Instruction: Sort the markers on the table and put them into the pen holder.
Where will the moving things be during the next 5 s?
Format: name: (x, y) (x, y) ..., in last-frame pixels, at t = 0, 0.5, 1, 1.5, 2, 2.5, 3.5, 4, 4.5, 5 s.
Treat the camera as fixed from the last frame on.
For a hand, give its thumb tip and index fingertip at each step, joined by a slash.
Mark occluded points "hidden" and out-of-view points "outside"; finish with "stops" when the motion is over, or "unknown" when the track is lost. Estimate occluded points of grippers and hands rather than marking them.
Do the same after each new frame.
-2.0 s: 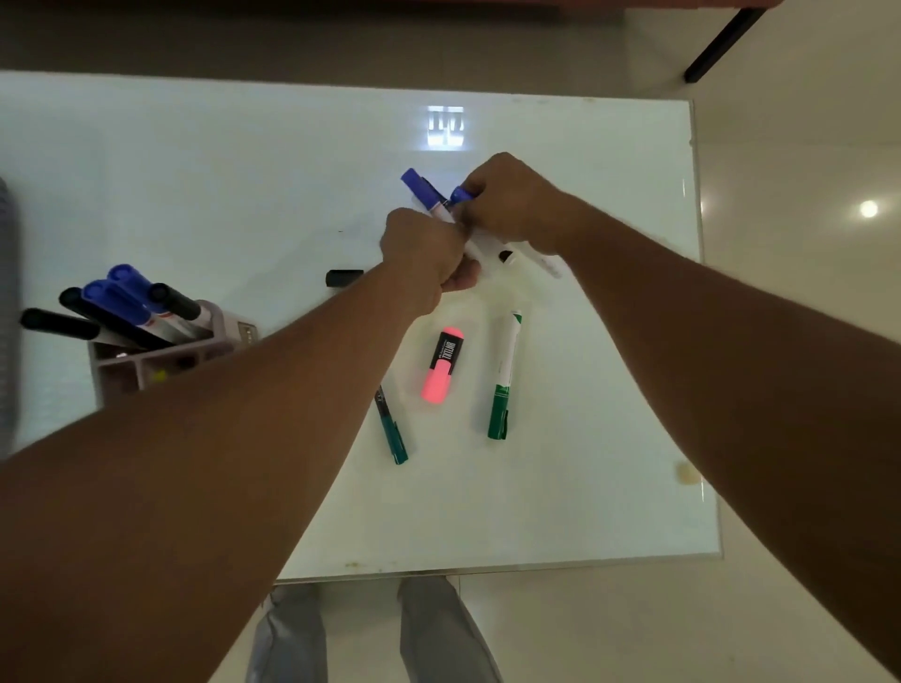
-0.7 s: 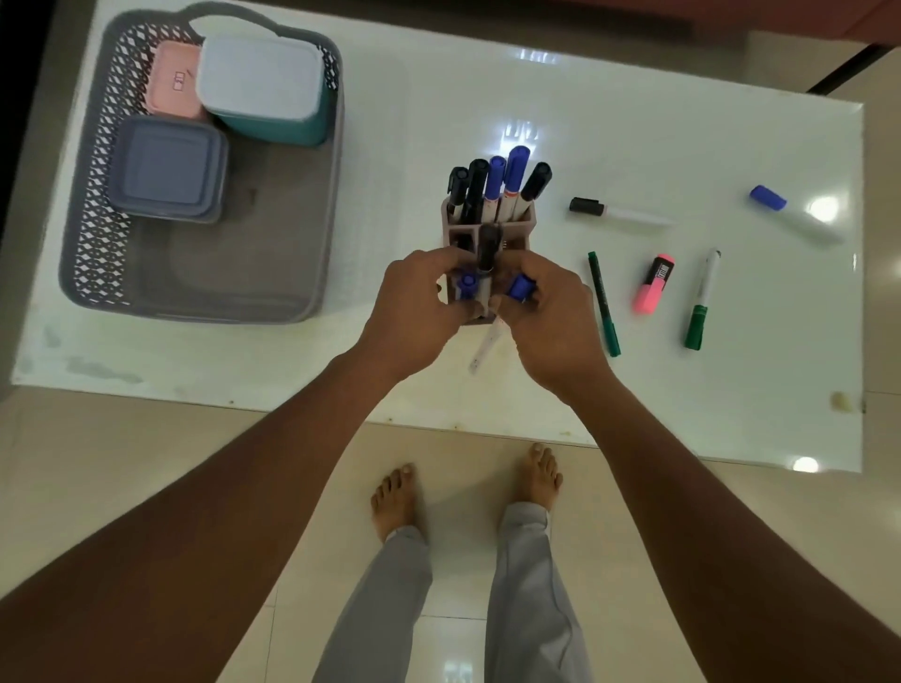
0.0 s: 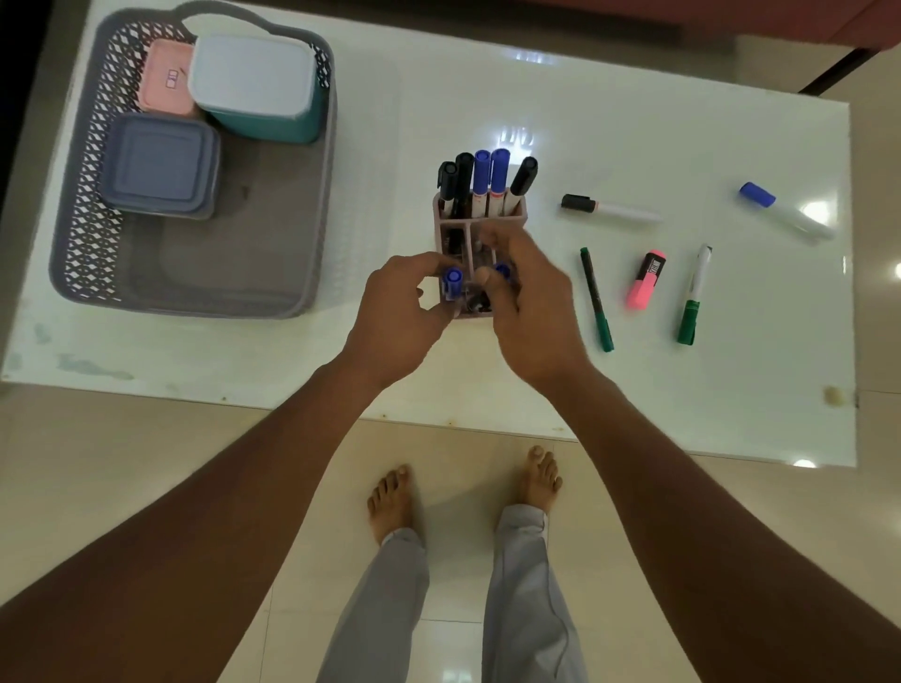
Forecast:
thin dark green pen: (597, 299) (597, 299) (597, 299) (606, 296) (609, 292) (636, 230) (618, 210) (518, 227) (510, 251) (504, 273)
white marker with green cap: (694, 294) (694, 294) (694, 294) (691, 297) (693, 209) (679, 186) (652, 212) (545, 252) (543, 277) (558, 273)
white marker with black cap: (610, 210) (610, 210) (610, 210) (610, 210) (610, 210) (610, 210) (630, 182) (536, 210) (529, 232) (509, 274)
white marker with blue cap: (501, 275) (477, 282) (470, 285) stops
left hand: (460, 301)/(462, 266) (477, 311)/(457, 254) (627, 355)/(632, 326) (593, 320)/(606, 297) (599, 294)/(601, 285) (629, 219)/(634, 232) (629, 207)/(619, 195) (512, 253)/(509, 238) (530, 262)/(526, 236) (511, 296)/(513, 265)
right hand: (497, 270)/(483, 229) (507, 293)/(486, 262) (653, 293)/(639, 270) (709, 323)/(679, 309) (694, 210)/(682, 198) (675, 170)/(665, 167) (640, 213)/(618, 189) (534, 252)/(530, 219) (534, 265)/(523, 234) (556, 264)/(549, 232)

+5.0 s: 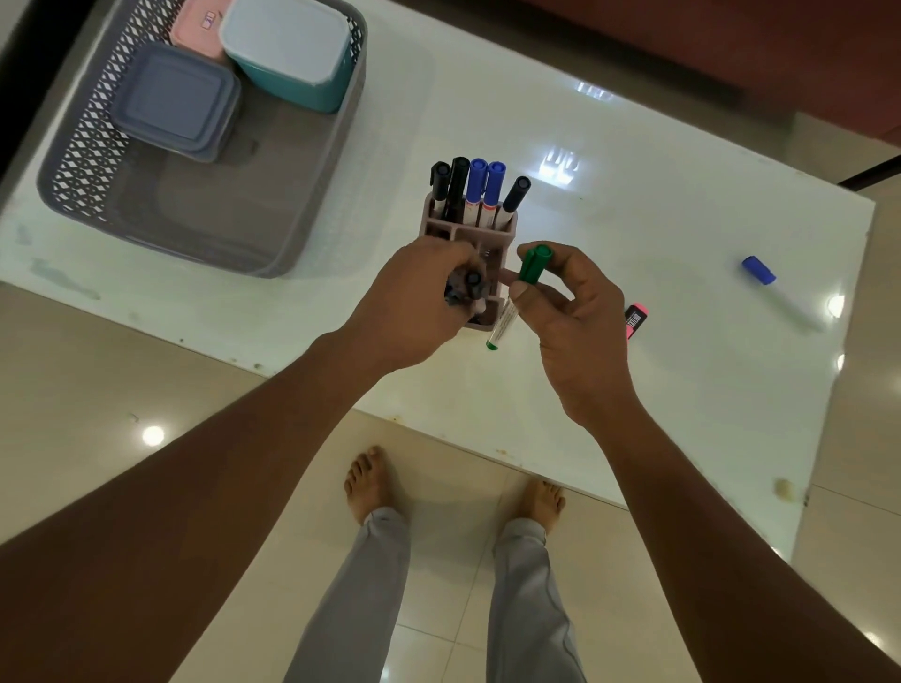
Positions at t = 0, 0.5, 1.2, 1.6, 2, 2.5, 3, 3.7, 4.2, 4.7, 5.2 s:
thin dark green pen: (472, 283) (464, 302) (457, 305) (453, 307) stops
white marker with green cap: (517, 296) (521, 272) (488, 313) stops
white marker with black cap: (474, 286) (477, 311) (467, 291) (470, 303) stops
white marker with blue cap: (781, 292) (781, 292) (781, 292) (781, 292) (781, 292) (775, 284) (725, 278) (505, 268) (502, 281) (497, 299) (497, 298)
left hand: (473, 308)/(481, 278) (457, 304)/(467, 281) (475, 303)/(467, 279) (515, 327)/(488, 261) (697, 323)/(711, 302) (765, 321)/(763, 295) (700, 283)/(707, 257) (412, 259)/(451, 256) (480, 302)/(480, 289) (469, 312)/(481, 274) (538, 329)/(550, 277)
right hand: (518, 287)/(518, 253) (523, 264)/(529, 235) (493, 317)/(502, 274) (507, 331)/(511, 285) (685, 325)/(685, 304) (779, 309)/(790, 275) (724, 287)/(733, 278) (492, 279)/(486, 255) (488, 284)/(473, 269) (491, 298)/(491, 255) (561, 291)/(546, 272)

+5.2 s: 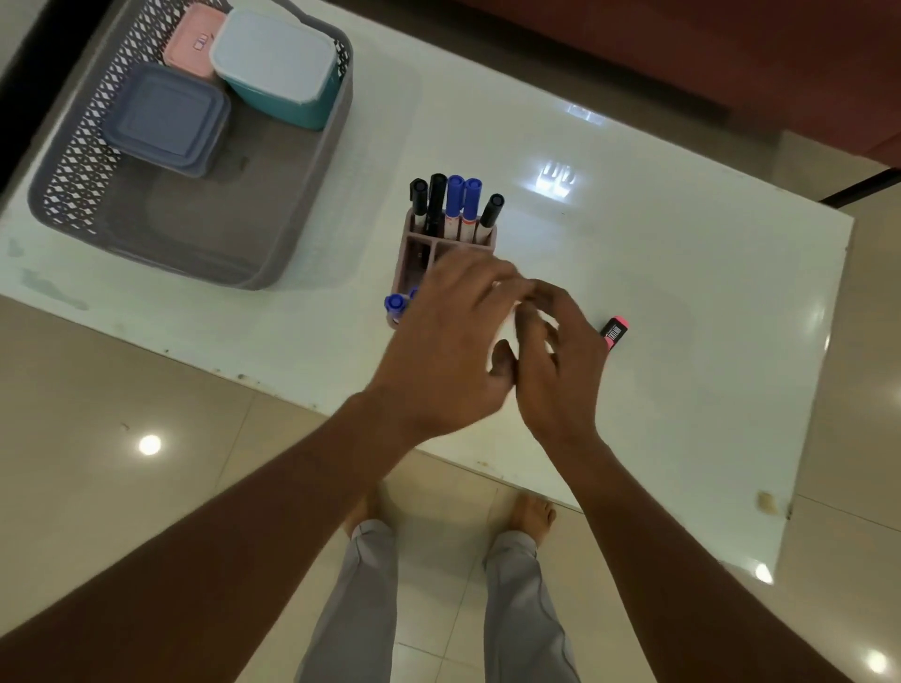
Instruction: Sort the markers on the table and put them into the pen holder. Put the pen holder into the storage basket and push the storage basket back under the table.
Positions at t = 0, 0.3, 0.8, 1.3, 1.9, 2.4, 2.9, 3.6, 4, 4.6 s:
pink compartmented pen holder: (434, 256) (434, 256) (434, 256) (434, 256) (434, 256) (434, 256) (443, 276) (430, 247) (413, 226) (168, 97)
pink highlighter: (614, 332) (620, 324) (587, 314) (558, 215) (421, 253) (417, 251) (417, 251) (438, 218) (416, 193) (144, 48)
thin dark green pen: (424, 322) (424, 322) (424, 322) (424, 322) (424, 322) (424, 322) (424, 322) (372, 219) (345, 201) (70, 106)
white marker with green cap: (464, 326) (464, 326) (464, 326) (464, 326) (464, 326) (464, 326) (464, 326) (370, 264) (351, 248) (120, 142)
white marker with black cap: (444, 317) (444, 317) (444, 317) (444, 317) (444, 317) (444, 317) (444, 317) (374, 228) (357, 205) (85, 82)
white marker with blue cap: (472, 311) (472, 310) (472, 310) (472, 310) (472, 310) (472, 310) (472, 310) (379, 247) (364, 234) (113, 115)
white marker with blue cap: (396, 306) (396, 306) (396, 306) (396, 306) (396, 306) (396, 306) (396, 306) (384, 194) (362, 165) (60, 63)
white marker with blue cap: (420, 300) (420, 300) (420, 300) (420, 300) (420, 300) (420, 300) (420, 300) (387, 208) (357, 182) (74, 81)
white marker with black cap: (411, 317) (411, 317) (411, 317) (411, 317) (411, 317) (411, 317) (411, 317) (369, 205) (338, 182) (49, 98)
left hand: (507, 342)/(520, 292) (615, 368)/(625, 334) (593, 333)/(566, 294) (519, 209)/(512, 217) (386, 260)/(408, 256) (380, 267)/(408, 259) (394, 274)/(395, 287) (350, 221)/(379, 228) (344, 234)/(358, 193) (109, 138)/(92, 103)
right hand: (530, 305)/(517, 287) (618, 340)/(621, 329) (584, 316)/(591, 310) (535, 214)/(538, 195) (420, 239)/(420, 241) (450, 247)/(434, 251) (512, 264)/(502, 240) (500, 266)/(481, 256) (477, 231)/(469, 229) (237, 35)/(232, 41)

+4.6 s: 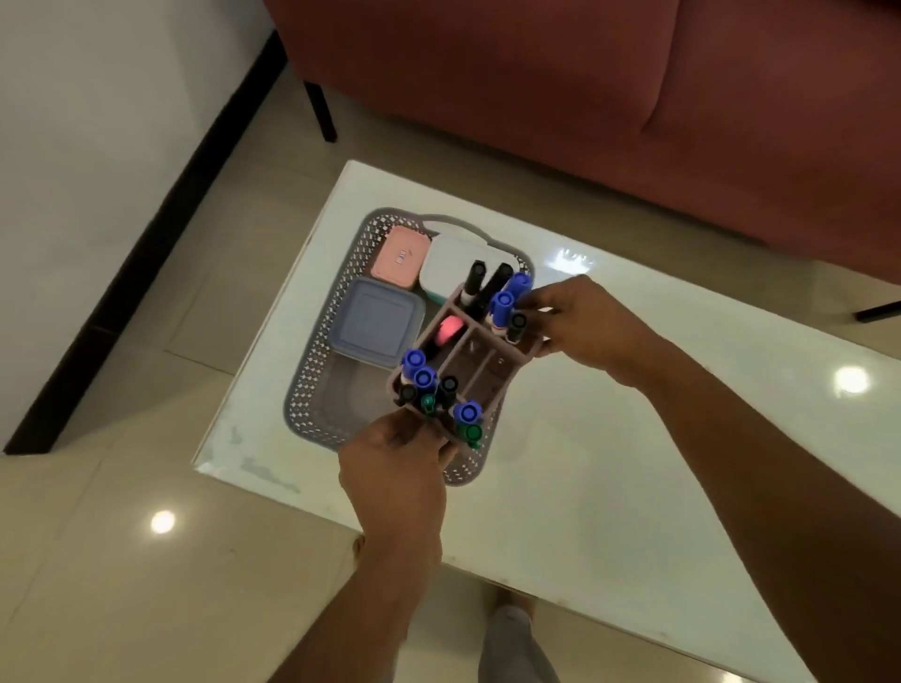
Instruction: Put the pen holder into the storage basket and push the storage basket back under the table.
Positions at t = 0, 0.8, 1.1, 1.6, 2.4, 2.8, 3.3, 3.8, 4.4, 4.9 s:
gray storage basket: (401, 342) (401, 342) (401, 342) (401, 342) (401, 342) (401, 342) (415, 341) (363, 504) outside outside
pink compartmented pen holder: (465, 366) (450, 368) (450, 366) (405, 400) (382, 402) (382, 402) (389, 406) (331, 587) outside outside
pink highlighter: (448, 330) (433, 349) (433, 348) (425, 377) (406, 382) (405, 382) (407, 383) (352, 568) outside outside
thin dark green pen: (428, 404) (447, 409) (438, 406) (364, 371) (339, 375) (338, 375) (346, 373) (272, 545) outside outside
white marker with green cap: (470, 434) (476, 417) (478, 419) (354, 415) (325, 416) (323, 416) (331, 418) (255, 603) outside outside
white marker with black cap: (448, 390) (452, 392) (450, 390) (369, 382) (351, 387) (352, 388) (361, 388) (292, 563) outside outside
white marker with blue cap: (467, 414) (453, 424) (450, 420) (354, 396) (332, 393) (326, 389) (334, 392) (255, 572) outside outside
white marker with blue cap: (412, 365) (419, 384) (419, 384) (377, 350) (364, 356) (364, 358) (373, 357) (308, 520) outside outside
white marker with blue cap: (425, 380) (434, 396) (432, 392) (376, 363) (353, 366) (355, 367) (362, 366) (294, 534) outside outside
white marker with black cap: (407, 394) (427, 408) (424, 406) (357, 359) (338, 359) (337, 359) (346, 359) (270, 525) outside outside
left hand: (448, 421)/(444, 401) (445, 442)/(448, 423) (442, 431)/(446, 419) (344, 407)/(355, 394) (325, 391)/(332, 377) (282, 332)/(289, 330) (318, 341)/(318, 356) (238, 521)/(252, 526) outside outside
right hand: (519, 317)/(506, 314) (498, 318)/(483, 320) (497, 323)/(483, 318) (460, 427)/(454, 427) (437, 441)/(424, 427) (512, 421)/(500, 405) (486, 411)/(473, 434) (457, 592)/(439, 614) outside outside

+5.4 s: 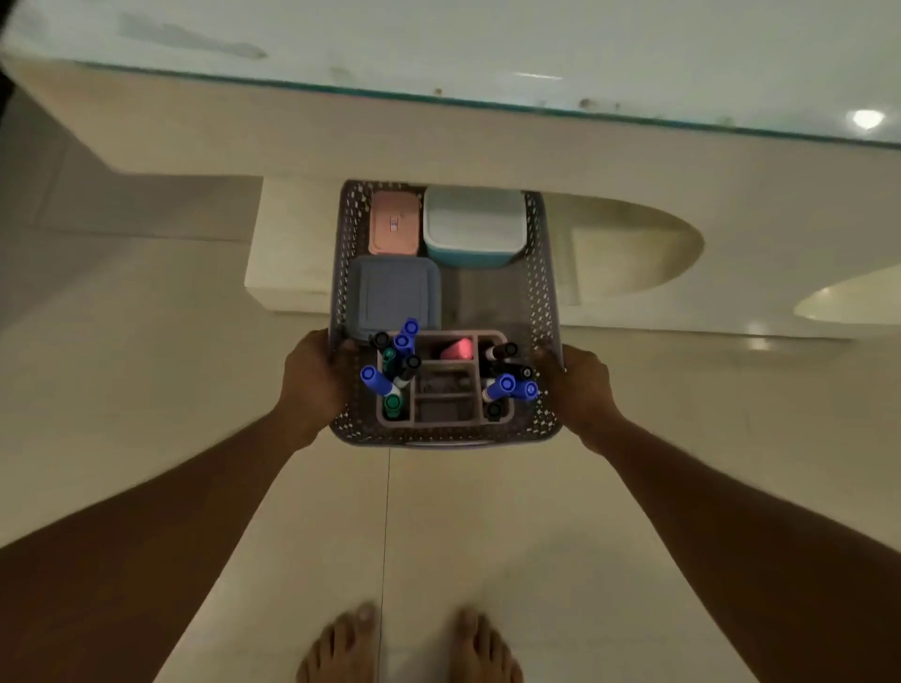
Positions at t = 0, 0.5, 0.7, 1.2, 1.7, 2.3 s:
gray storage basket: (445, 310) (442, 285) (439, 285) (437, 239) (435, 227) (431, 220)
pink compartmented pen holder: (445, 380) (437, 337) (438, 338) (435, 264) (433, 239) (431, 221)
pink highlighter: (456, 349) (449, 312) (449, 313) (447, 234) (444, 210) (443, 192)
thin dark green pen: (389, 358) (391, 307) (393, 315) hidden hidden hidden
white marker with green cap: (393, 404) (401, 350) (405, 353) (405, 261) (403, 231) (400, 208)
white marker with black cap: (408, 368) (406, 321) (409, 327) hidden hidden hidden
white marker with blue cap: (379, 383) (381, 335) (383, 342) (383, 250) (383, 222) (381, 200)
white marker with blue cap: (410, 331) (410, 286) (412, 291) hidden hidden hidden
white marker with blue cap: (403, 344) (404, 297) (406, 305) hidden hidden hidden
white marker with black cap: (381, 342) (384, 296) (387, 302) hidden hidden hidden
left hand: (348, 337)/(350, 353) (354, 299)/(372, 321) (353, 314)/(374, 323) (364, 271)/(379, 267) (344, 248)/(358, 261) (337, 220)/(366, 239)
right hand: (540, 348)/(536, 372) (521, 343)/(515, 355) (512, 370)/(500, 363) (491, 306)/(486, 299) (482, 287)/(473, 277) (465, 272)/(463, 254)

